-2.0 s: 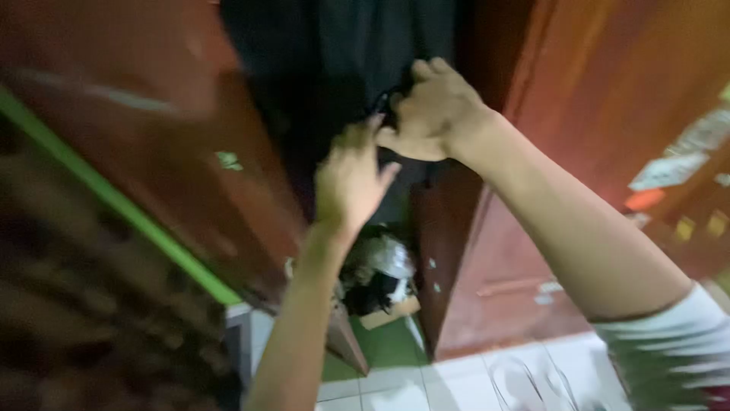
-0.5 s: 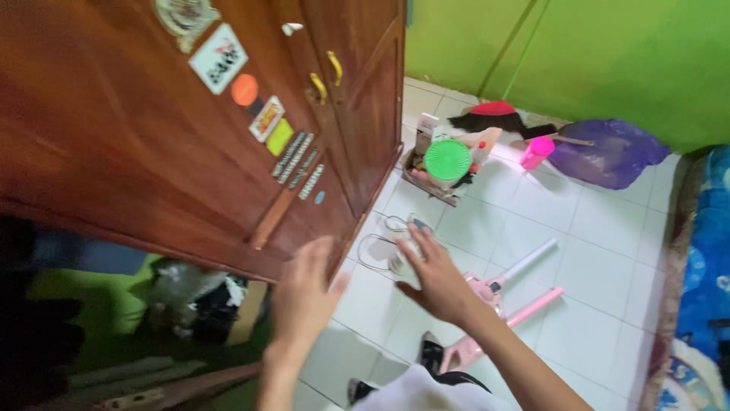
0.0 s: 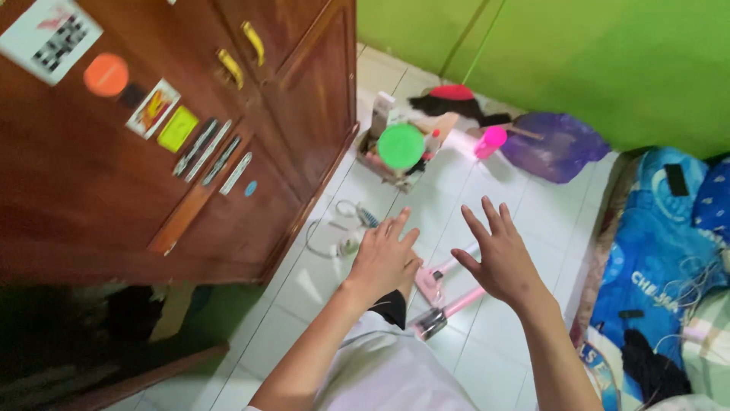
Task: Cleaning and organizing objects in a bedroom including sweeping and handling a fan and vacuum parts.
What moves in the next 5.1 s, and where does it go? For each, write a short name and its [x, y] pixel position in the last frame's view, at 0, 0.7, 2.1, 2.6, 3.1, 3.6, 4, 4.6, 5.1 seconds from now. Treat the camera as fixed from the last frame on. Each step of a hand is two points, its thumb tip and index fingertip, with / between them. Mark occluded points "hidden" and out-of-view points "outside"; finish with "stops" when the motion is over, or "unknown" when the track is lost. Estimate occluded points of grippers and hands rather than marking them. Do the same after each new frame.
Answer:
cardboard box filled with household items: [401, 148] [401, 148] [401, 148] [401, 148] [398, 150] [393, 141] [403, 117] [385, 81] [366, 46]
left hand: [417, 262]/[415, 229] [472, 91]/[469, 66] [468, 98]/[446, 96] [450, 140]/[430, 137] [413, 199]/[408, 201] [407, 175]/[399, 179] [406, 168]/[394, 166] [380, 130]/[363, 130] [431, 71]/[416, 61]
right hand: [452, 252]/[463, 206] [504, 73]/[512, 39] [500, 54]/[488, 44] [477, 80]/[468, 71] [437, 120]/[430, 104] [434, 122]/[436, 115] [436, 109]/[442, 106] unknown

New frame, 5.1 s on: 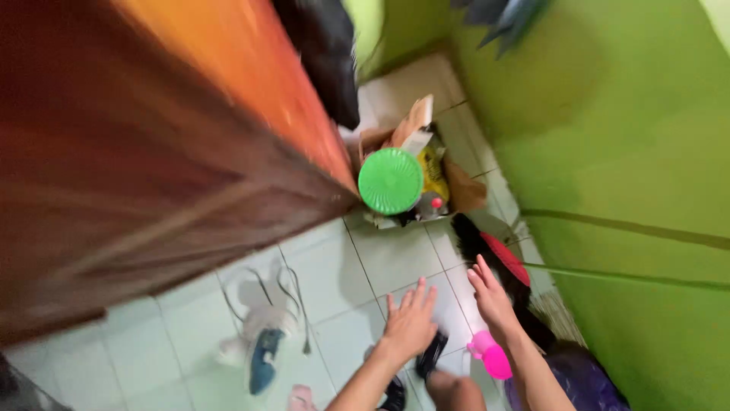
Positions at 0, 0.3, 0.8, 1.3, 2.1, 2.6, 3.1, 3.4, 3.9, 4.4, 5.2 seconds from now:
purple plastic bag with black rods: [582, 379] [582, 379] [582, 379] [582, 379] [582, 379] [582, 379] [582, 379] [582, 379] [582, 379] [582, 379] outside
left hand: [426, 340]/[427, 297] [483, 375]/[494, 324] [593, 345]/[599, 271] [627, 315]/[625, 233] [672, 374]/outside outside outside outside outside outside outside
right hand: [470, 279]/[477, 262] [543, 324]/[547, 281] [646, 275]/[644, 218] [664, 258]/[663, 192] outside outside outside outside outside outside outside

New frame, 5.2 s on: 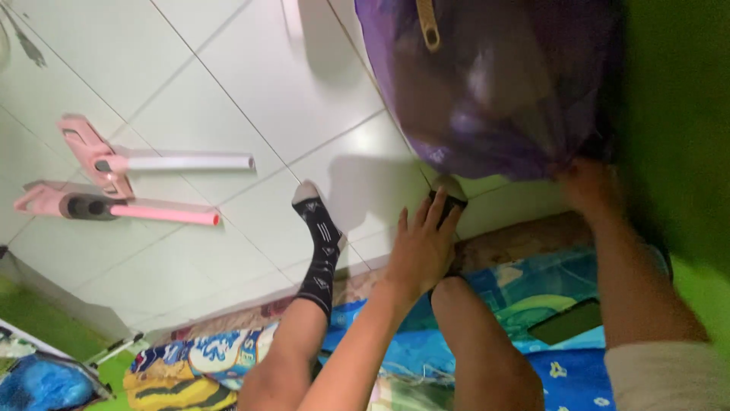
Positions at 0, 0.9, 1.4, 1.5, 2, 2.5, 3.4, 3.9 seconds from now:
purple plastic bag with black rods: [490, 86] [443, 126] [388, 183] [374, 196] [348, 248] [308, 273] outside hidden
left hand: [453, 248]/[458, 209] [440, 285]/[439, 272] [345, 336]/[331, 314] [330, 349]/[327, 329] outside outside unknown
right hand: [553, 167]/[563, 163] [415, 272]/[426, 279] [363, 302]/[359, 311] [351, 312]/[342, 319] [340, 322]/[339, 328] [451, 328]/[474, 295] unknown

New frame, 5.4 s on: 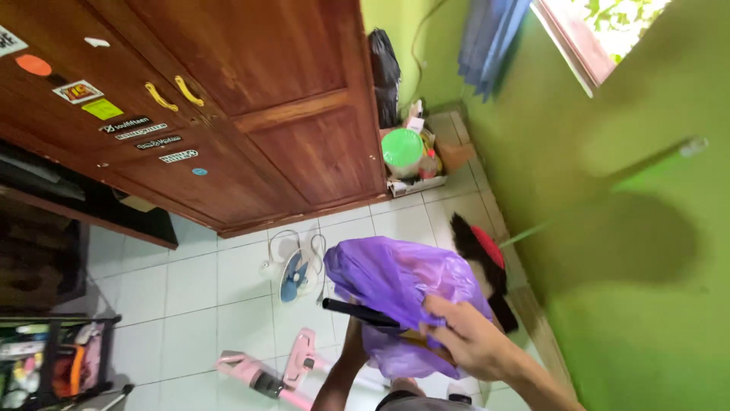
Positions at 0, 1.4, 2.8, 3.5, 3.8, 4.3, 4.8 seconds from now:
purple plastic bag with black rods: [405, 299] [414, 231] [444, 157] [472, 54] [460, 47] [439, 66] [422, 76]
left hand: [392, 322]/[375, 294] [385, 254]/[391, 238] [432, 127]/[440, 124] [474, 45]/[459, 25] [459, 41]/[450, 29] [434, 64]/[427, 52] [416, 72]/[409, 71]
right hand: [431, 321]/[429, 327] [357, 261]/[360, 266] [423, 189]/[438, 160] [452, 75]/[464, 55] [442, 44]/[454, 25] [431, 73]/[434, 62] [415, 84]/[416, 70]

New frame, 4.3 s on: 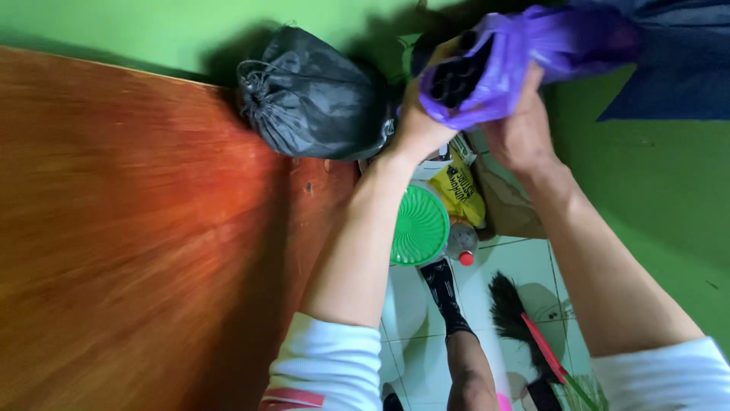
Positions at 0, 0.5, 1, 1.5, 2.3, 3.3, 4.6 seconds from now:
purple plastic bag with black rods: [508, 63] [454, 56] [441, 63] [437, 66] [438, 60] [447, 80] [447, 80]
left hand: [493, 111]/[470, 50] [431, 71]/[411, 57] [424, 96]/[398, 82] [389, 167]/[357, 163] [382, 156]/[353, 147] [447, 296]/[417, 268] outside
right hand: [478, 109]/[492, 68] [428, 101]/[429, 52] [416, 108]/[413, 103] [425, 97]/[432, 68] [396, 107]/[401, 64] [467, 308]/[491, 273] outside

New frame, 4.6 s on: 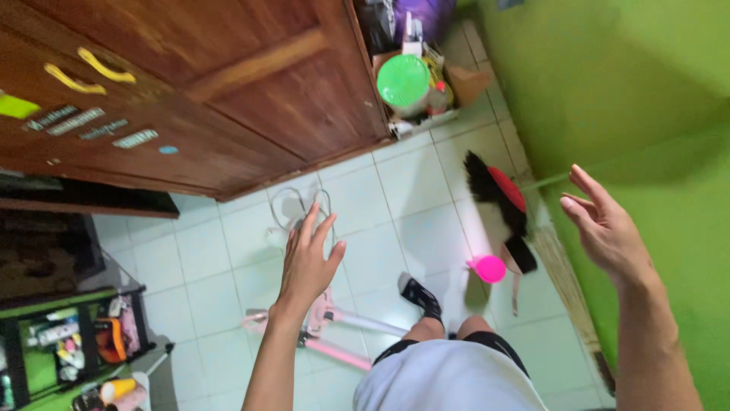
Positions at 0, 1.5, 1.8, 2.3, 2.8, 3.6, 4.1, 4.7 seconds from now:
white desk fan with blue blades: [292, 237] [292, 237] [292, 237] [292, 237] [295, 237] [229, 275] [150, 386] outside
left hand: [344, 246]/[334, 216] outside outside [283, 313]/[268, 299] [290, 248]/[280, 236] [226, 301]/[221, 290] [109, 403]/[102, 386] outside
right hand: [570, 201]/[580, 169] [420, 341]/[409, 303] [365, 347]/[359, 311] [343, 258]/[337, 244] [330, 230]/[325, 225] [346, 250]/[347, 253] [293, 376]/[279, 354] outside/[262, 390]

